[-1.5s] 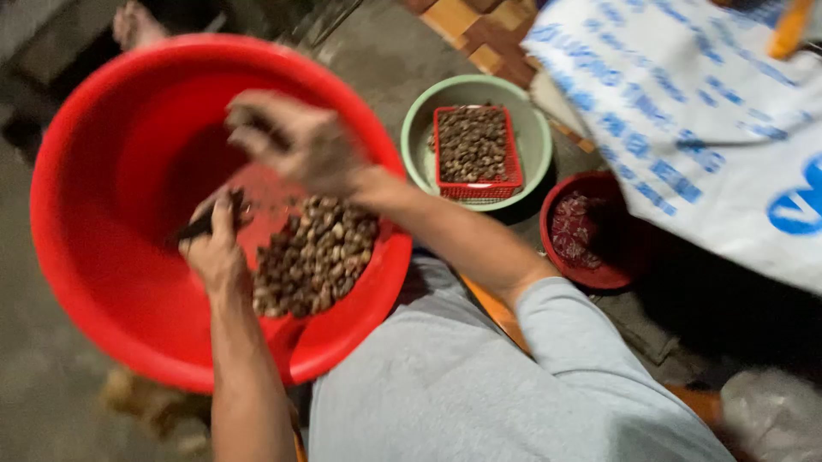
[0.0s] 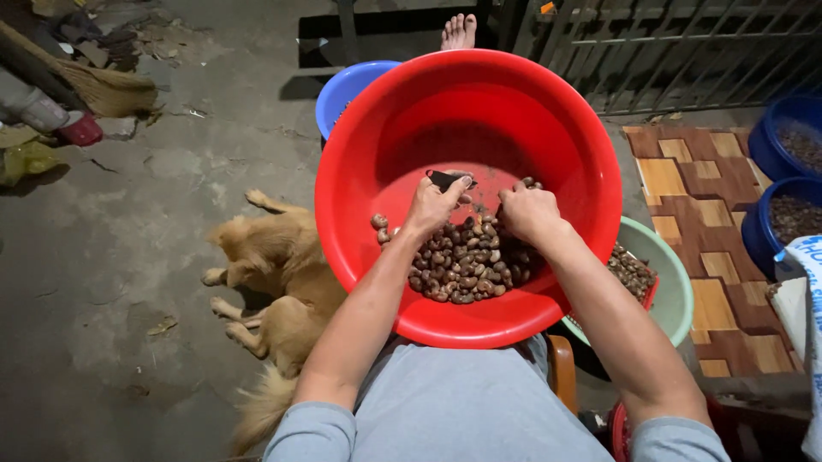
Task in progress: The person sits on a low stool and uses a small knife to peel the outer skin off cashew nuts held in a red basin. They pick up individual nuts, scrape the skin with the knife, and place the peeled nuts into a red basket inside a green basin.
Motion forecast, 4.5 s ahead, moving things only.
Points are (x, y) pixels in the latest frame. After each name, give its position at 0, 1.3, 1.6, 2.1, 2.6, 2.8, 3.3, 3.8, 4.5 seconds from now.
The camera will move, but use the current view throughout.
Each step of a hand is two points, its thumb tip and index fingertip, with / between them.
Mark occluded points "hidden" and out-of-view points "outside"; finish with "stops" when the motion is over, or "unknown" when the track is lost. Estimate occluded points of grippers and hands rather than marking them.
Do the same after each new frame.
small black knife: (446, 181) (423, 174) (439, 176) (447, 174) (431, 173) (434, 171) (435, 169) (431, 168) (438, 171)
handful of cashew nuts: (524, 190) (487, 163) (488, 172) (486, 170) (477, 169) (482, 166) (480, 170) stops
left hand: (466, 181)/(471, 177) (457, 166)/(461, 162) (467, 170)/(471, 166) (475, 168)/(477, 164) (464, 168)/(468, 163) (468, 165)/(470, 160) (466, 159)/(471, 155) (462, 160)/(466, 155) (472, 167)/(475, 163)
right hand: (500, 211)/(506, 202) (473, 168)/(482, 159) (482, 181)/(492, 159) (479, 177)/(480, 163) (473, 176)/(468, 165) (472, 178)/(469, 160) (474, 177)/(475, 159) (473, 180)/(477, 163) (474, 184)/(479, 168)

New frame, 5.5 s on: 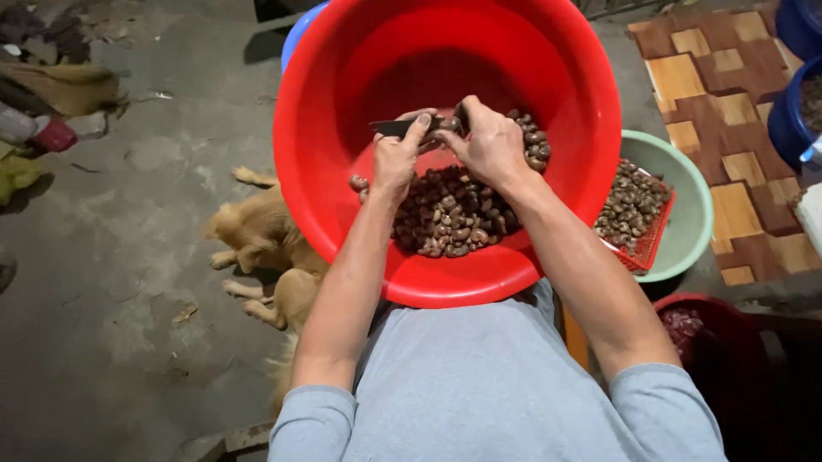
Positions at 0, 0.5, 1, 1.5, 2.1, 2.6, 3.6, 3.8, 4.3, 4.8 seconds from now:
small black knife: (397, 127) (400, 128) (409, 128) (411, 128) (423, 125) (431, 129) (406, 123) (403, 121) (399, 121) (405, 126)
handful of cashew nuts: (456, 122) (492, 102) (657, 170) hidden hidden hidden hidden hidden hidden hidden
handful of cashew nuts: hidden hidden hidden hidden hidden (501, 141) (460, 108) (458, 108) (457, 107) (644, 101)
left hand: (428, 116)/(435, 111) (430, 119)/(434, 117) (430, 123)/(437, 124) (431, 123)/(438, 128) (432, 130)/(432, 120) (444, 129)/(448, 122) (442, 109)/(445, 104) (434, 109)/(441, 100) (431, 108)/(436, 99) (432, 118)/(438, 113)
right hand: (443, 137)/(461, 120) (466, 108)/(490, 89) (635, 155)/(649, 157) (633, 122)/(645, 109) (502, 129)/(507, 103) (498, 148)/(502, 126) (438, 120)/(447, 97) (447, 121)/(451, 101) (448, 117)/(456, 100) (623, 96)/(640, 96)

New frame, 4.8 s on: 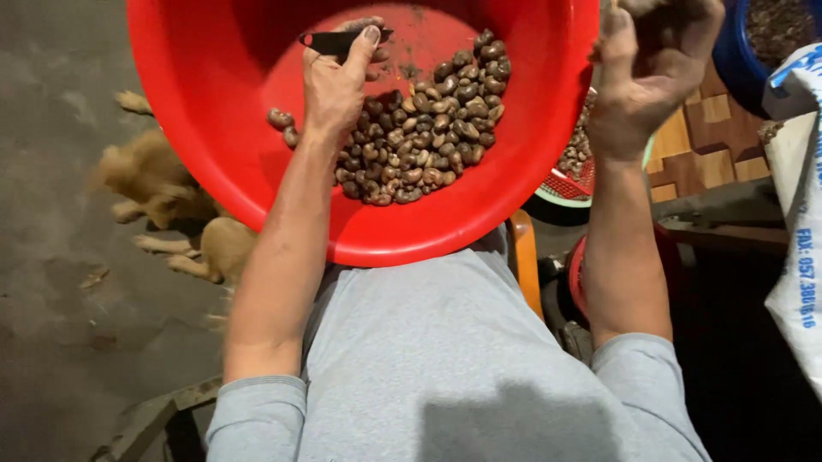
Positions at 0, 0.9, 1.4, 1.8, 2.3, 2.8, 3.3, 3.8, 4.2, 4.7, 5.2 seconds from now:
small black knife: (335, 42) (342, 40) (354, 47) (355, 48) (343, 44) (331, 48) (328, 44) (336, 46) (332, 46) (319, 47) (316, 50)
handful of cashew nuts: hidden hidden hidden hidden hidden (424, 31) (392, 24) (398, 37) (395, 37) (392, 39) (388, 34)
left hand: (371, 32)/(378, 24) (378, 32)/(387, 26) (395, 44)/(394, 45) (403, 49)/(399, 43) (391, 41)/(390, 35) (373, 38)/(374, 31) (372, 21)/(376, 11) (376, 19)/(379, 11) (367, 30)/(379, 20) (360, 30)/(370, 23) (360, 27)/(365, 21)
right hand: (625, 8)/(649, 9) (447, 56)/(455, 34) (437, 42)/(438, 40) (445, 39)/(443, 42) (443, 45)/(440, 49) (411, 44)/(421, 33) (388, 34)/outside (386, 44)/(383, 11) (386, 51)/(384, 24) (382, 55)/(386, 35) (389, 41)/(389, 39)

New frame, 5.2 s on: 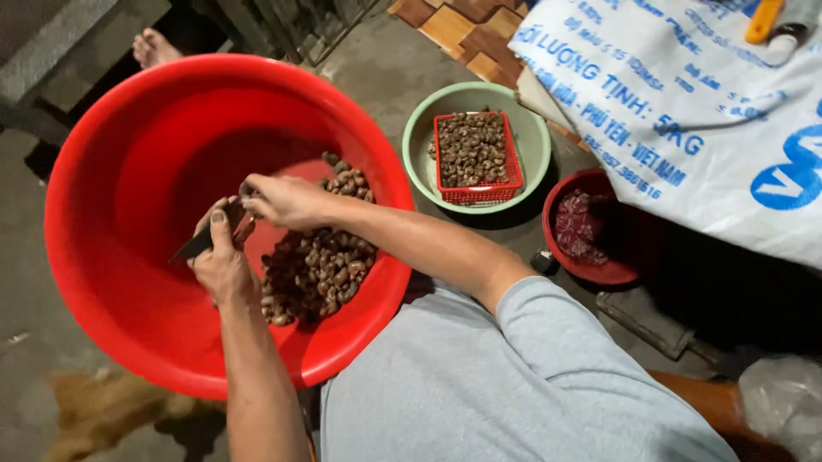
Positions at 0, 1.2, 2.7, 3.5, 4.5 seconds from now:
small black knife: (199, 243) (205, 234) (210, 230) (185, 241) (206, 233)
handful of cashew nuts: hidden hidden (252, 190) (230, 197) (240, 163)
left hand: (218, 211)/(224, 203) (224, 208)/(232, 200) (228, 204)/(236, 194) (199, 213)/(209, 196) (221, 209)/(230, 198)

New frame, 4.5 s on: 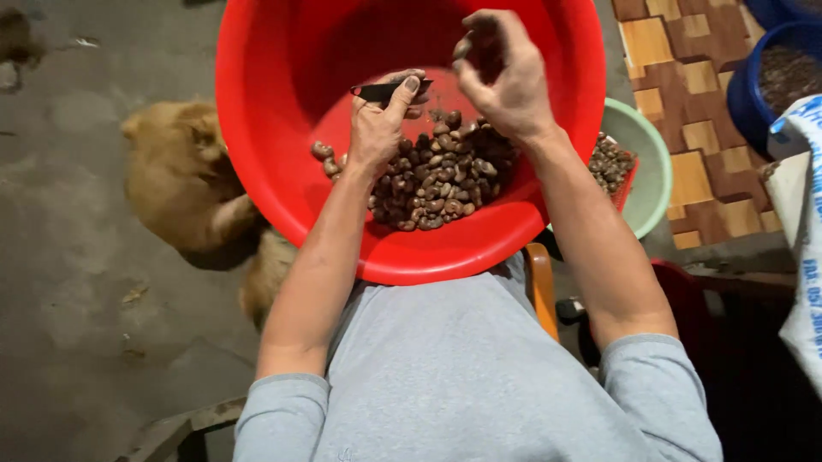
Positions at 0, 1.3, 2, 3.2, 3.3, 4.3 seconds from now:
small black knife: (381, 91) (399, 97) (389, 93) (409, 80) (407, 81) (382, 93)
left hand: (414, 80)/(422, 75) (426, 93)/(432, 90) (417, 80)/(419, 72) (435, 79)/(439, 66) (438, 79)/(441, 66) (418, 83)/(421, 76)
right hand: (461, 61)/(465, 28) (492, 84)/(490, 72) (433, 106)/(442, 93) (437, 90)/(434, 71) (437, 92)/(435, 72) (423, 103)/(420, 84)

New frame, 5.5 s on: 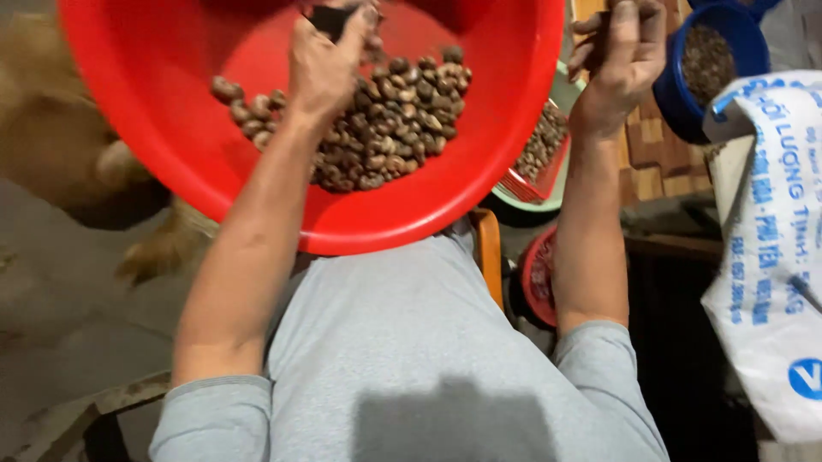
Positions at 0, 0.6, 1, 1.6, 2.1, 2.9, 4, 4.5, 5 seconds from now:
small black knife: (331, 19) (346, 22) (341, 29) (327, 27) (314, 22) (311, 21) (310, 17) (328, 25) (335, 26)
handful of cashew nuts: hidden hidden (393, 60) (387, 29) (377, 24) (374, 23) (427, 13) (631, 63) hidden
left hand: (368, 13)/(377, 17) (381, 20)/(390, 20) (361, 23)/(367, 15) (365, 18)/(378, 7) (356, 10)/(371, 5) (351, 9)/(366, 4) (364, 4)/(372, 1) (369, 20)/(376, 14) (376, 26)/(381, 23)
right hand: (623, 15)/(611, 8) (542, 28)/(536, 8) (389, 65)/(400, 48) (391, 10)/(383, 15) (376, 25)/(375, 7) (368, 32)/(364, 8) (410, 18)/outside (615, 51)/(622, 54) (470, 44)/(481, 19)

